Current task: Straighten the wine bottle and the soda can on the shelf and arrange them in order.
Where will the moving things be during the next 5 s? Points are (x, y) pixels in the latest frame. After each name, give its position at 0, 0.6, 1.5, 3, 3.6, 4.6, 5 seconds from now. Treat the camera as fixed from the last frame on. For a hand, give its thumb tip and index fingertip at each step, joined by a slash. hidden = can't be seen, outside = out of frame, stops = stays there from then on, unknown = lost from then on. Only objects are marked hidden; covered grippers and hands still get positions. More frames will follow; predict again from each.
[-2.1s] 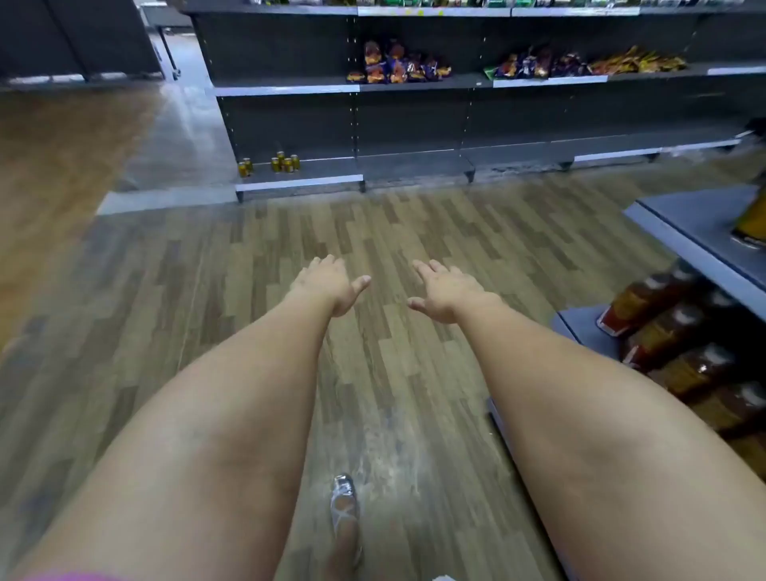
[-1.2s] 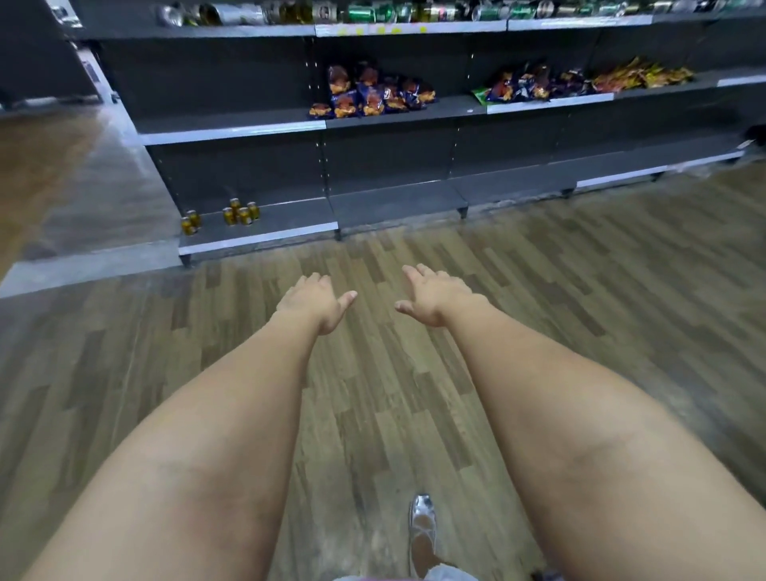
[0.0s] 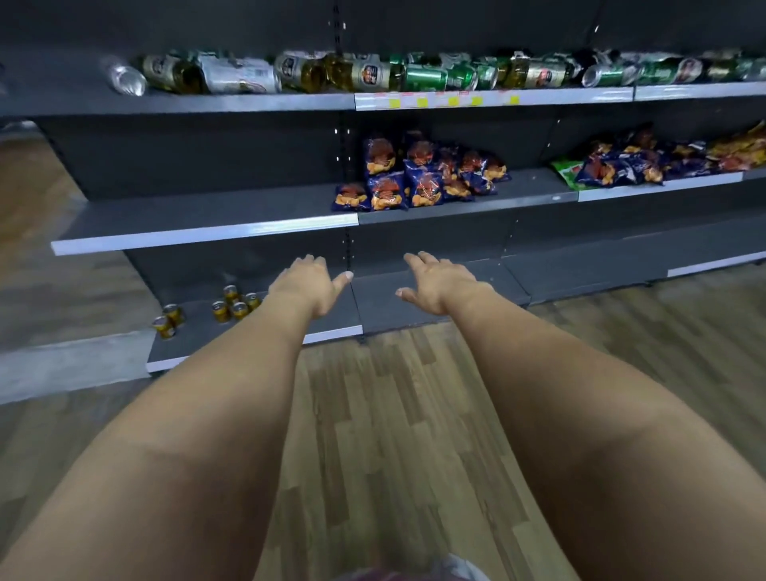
gold-neck glass beer bottle: (299, 72) (299, 72) (298, 52) (296, 22) (304, 19) (304, 26) (304, 26)
left hand: (346, 271)/(317, 263) (357, 135)/(332, 126) (303, 50)/(284, 53) (317, 41)/(300, 40) (313, 26)/(298, 33) (229, 55)/(223, 59) (230, 51)/(223, 42)
right hand: (396, 285)/(407, 248) (390, 139)/(396, 114) (317, 77)/(322, 49) (301, 65)/(316, 55) (302, 72)/(321, 53) (240, 87)/(243, 56) (244, 82)/(247, 57)

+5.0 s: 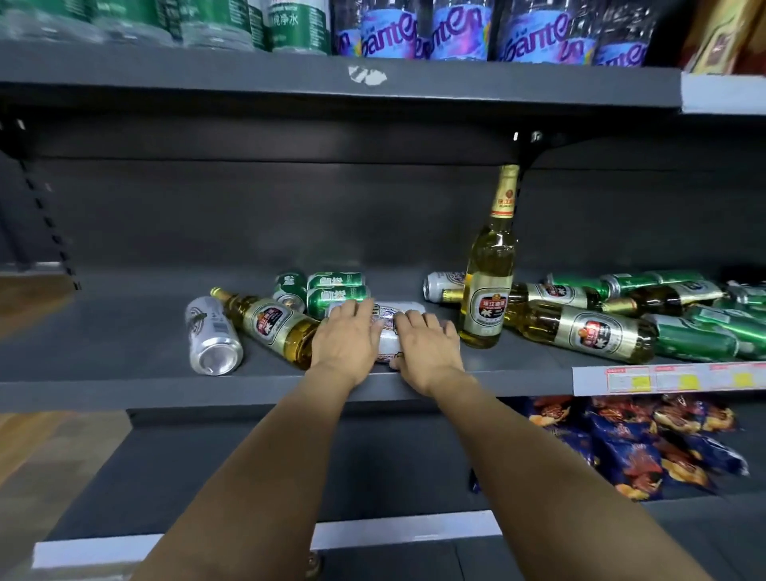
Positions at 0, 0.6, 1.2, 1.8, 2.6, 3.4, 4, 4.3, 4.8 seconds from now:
tall white beer can: (385, 343) (439, 307) stops
tall white beer can: (389, 313) (364, 319) (368, 318) (361, 320) (362, 271) (361, 250) (402, 260) (403, 270) (397, 264)
left hand: (378, 313)/(367, 293) (404, 311)/(388, 299) (363, 319)/(358, 298) (304, 307)/(315, 288) (371, 273)/(350, 260) (328, 265)/(328, 270) (338, 313)/(325, 281) (337, 313)/(325, 279) (342, 317)/(341, 283)
right hand: (390, 352)/(398, 312) (421, 317)/(454, 302) (384, 343)/(377, 315) (370, 329)/(364, 282) (359, 298)/(382, 264) (333, 245)/(364, 255) (375, 273)/(408, 263) (379, 283)/(409, 273) (376, 282)/(396, 251)

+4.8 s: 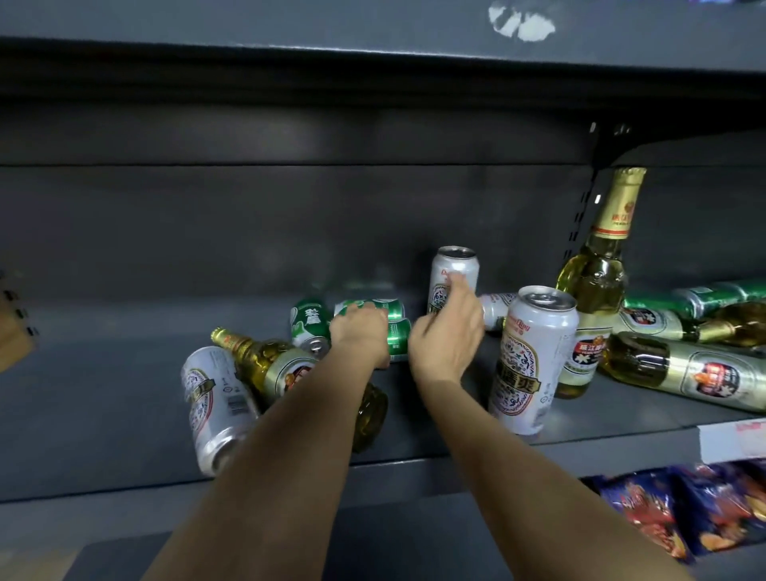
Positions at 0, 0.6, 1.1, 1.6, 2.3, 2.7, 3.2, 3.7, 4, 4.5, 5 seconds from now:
green soda can: (385, 339) (383, 307) (360, 298) (376, 331) (376, 341) (385, 342) (388, 331) (386, 327) (397, 312) stops
green soda can: (373, 309) (373, 309) (373, 309) (373, 309) (345, 317) (351, 313) (351, 308) (354, 305) (360, 297) stops
green soda can: (310, 327) (310, 327) (310, 327) (310, 327) (310, 327) (310, 327) (310, 327) (310, 327) (303, 340) (285, 316) (275, 298)
left hand: (385, 361)/(378, 316) (379, 331)/(380, 289) (381, 296)/(350, 280) (382, 316)/(368, 282) (357, 340)/(349, 297) (355, 334)/(348, 299) (368, 298)/(355, 276) (340, 276)/(310, 261) (319, 302)/(294, 298) (286, 302)/(287, 321) (283, 296)/(275, 281)
right hand: (434, 319)/(457, 279) (368, 300)/(406, 286) (388, 299)/(415, 284) (355, 328)/(392, 268) (357, 288)/(369, 293) (362, 292)/(386, 273) (373, 307)/(384, 275) (366, 298)/(370, 272) (306, 318)/(329, 315) (289, 307)/(314, 273) (286, 296)/(291, 274)

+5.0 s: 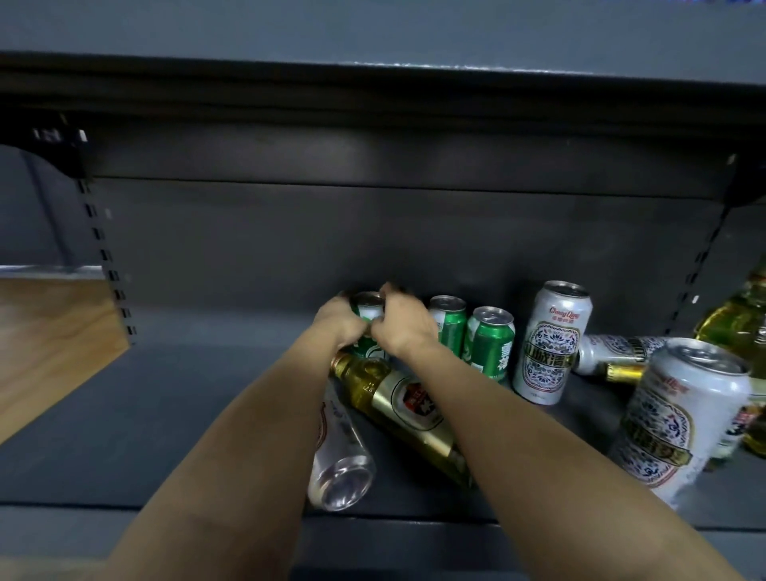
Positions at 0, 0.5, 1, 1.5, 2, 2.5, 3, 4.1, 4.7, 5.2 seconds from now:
gold-neck glass beer bottle: (736, 341) (736, 341) (736, 341) (736, 341) (736, 341) (736, 341) (742, 356) (600, 337) (572, 338) (573, 340)
tall white beer can: (677, 419) (677, 419) (677, 419) (677, 419) (677, 419) (677, 419) (659, 419) (442, 368) (462, 362) (462, 382)
gold-neck glass beer bottle: (405, 405) (395, 391) (423, 331) (412, 318) (412, 313) (409, 298) stops
tall white beer can: (335, 449) (327, 432) (327, 415) (316, 342) (319, 338) stops
left hand: (371, 318)/(361, 302) (336, 353)/(281, 343) (354, 372)/(321, 379) (344, 321)/(300, 286) (347, 316)/(301, 290) (501, 322)/(470, 304) (750, 454)/(636, 370) (497, 378)/(425, 356) (567, 348)/(510, 333) outside/(738, 382)
right hand: (377, 320)/(381, 296) (371, 409)/(406, 367) (388, 337)/(438, 307) (377, 328)/(431, 308) (377, 325)/(435, 298) (606, 361)/(609, 342) outside (583, 368)/(629, 360) (624, 349)/(648, 336) outside

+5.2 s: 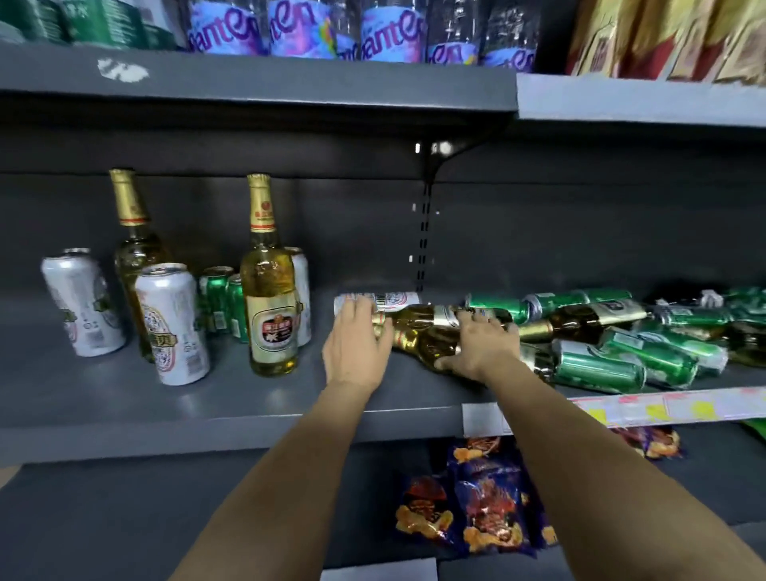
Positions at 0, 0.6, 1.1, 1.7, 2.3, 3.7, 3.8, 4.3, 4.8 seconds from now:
gold-neck glass beer bottle: (473, 352) (427, 310) (376, 288) (354, 281) (353, 276) stops
gold-neck glass beer bottle: (437, 319) (437, 319) (437, 319) (449, 324) (448, 310) (460, 264) stops
tall white beer can: (378, 304) (378, 304) (378, 304) (378, 304) (378, 304) (394, 306) (392, 305) (382, 283) (389, 283)
left hand: (387, 316)/(374, 309) (398, 317)/(394, 318) (396, 319)/(366, 291) (386, 305)/(338, 286) (385, 304)/(334, 283) (379, 304)/(326, 283) stops
right hand: (435, 360)/(461, 310) (421, 324)/(448, 292) (360, 301)/(393, 279) (413, 332)/(429, 282) (425, 324)/(438, 286) (392, 318)/(387, 278) (383, 320)/(381, 279) (376, 300)/(393, 276) (388, 306)/(406, 282)

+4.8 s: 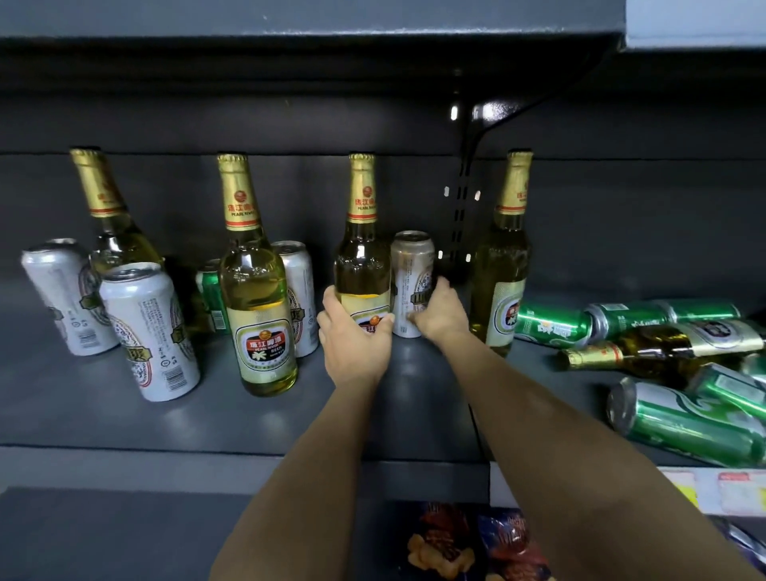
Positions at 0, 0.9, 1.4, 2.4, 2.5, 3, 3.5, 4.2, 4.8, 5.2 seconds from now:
green soda can: (685, 423) (662, 414) (568, 368) (435, 325) (429, 338) stops
gold-neck glass beer bottle: (670, 349) (670, 349) (670, 349) (673, 344) (674, 345) (714, 276) (755, 275) outside stops
green soda can: (553, 325) (553, 325) (553, 325) (553, 325) (553, 325) (556, 326) (537, 320) (530, 318) (540, 295) (549, 291)
green soda can: (627, 319) (627, 319) (627, 319) (627, 319) (627, 319) (627, 319) (627, 319) (628, 324) (610, 329) (605, 328)
left hand: (389, 313)/(330, 283) (498, 376)/(453, 352) (623, 417)/(555, 319) (492, 322)/(434, 299) (514, 316)/(463, 293) (592, 334)/(573, 315) (574, 347)/(561, 309) (565, 352)/(561, 296) (577, 303)/(530, 289) (579, 310)/(564, 286)
right hand: (408, 312)/(433, 283) (665, 456)/(643, 358) (591, 401)/(566, 328) (656, 359)/(644, 323) (657, 360)/(643, 322) (701, 288)/(727, 265) (740, 258)/outside (564, 338)/(566, 295) (626, 343)/(600, 288) (626, 328)/(597, 298)

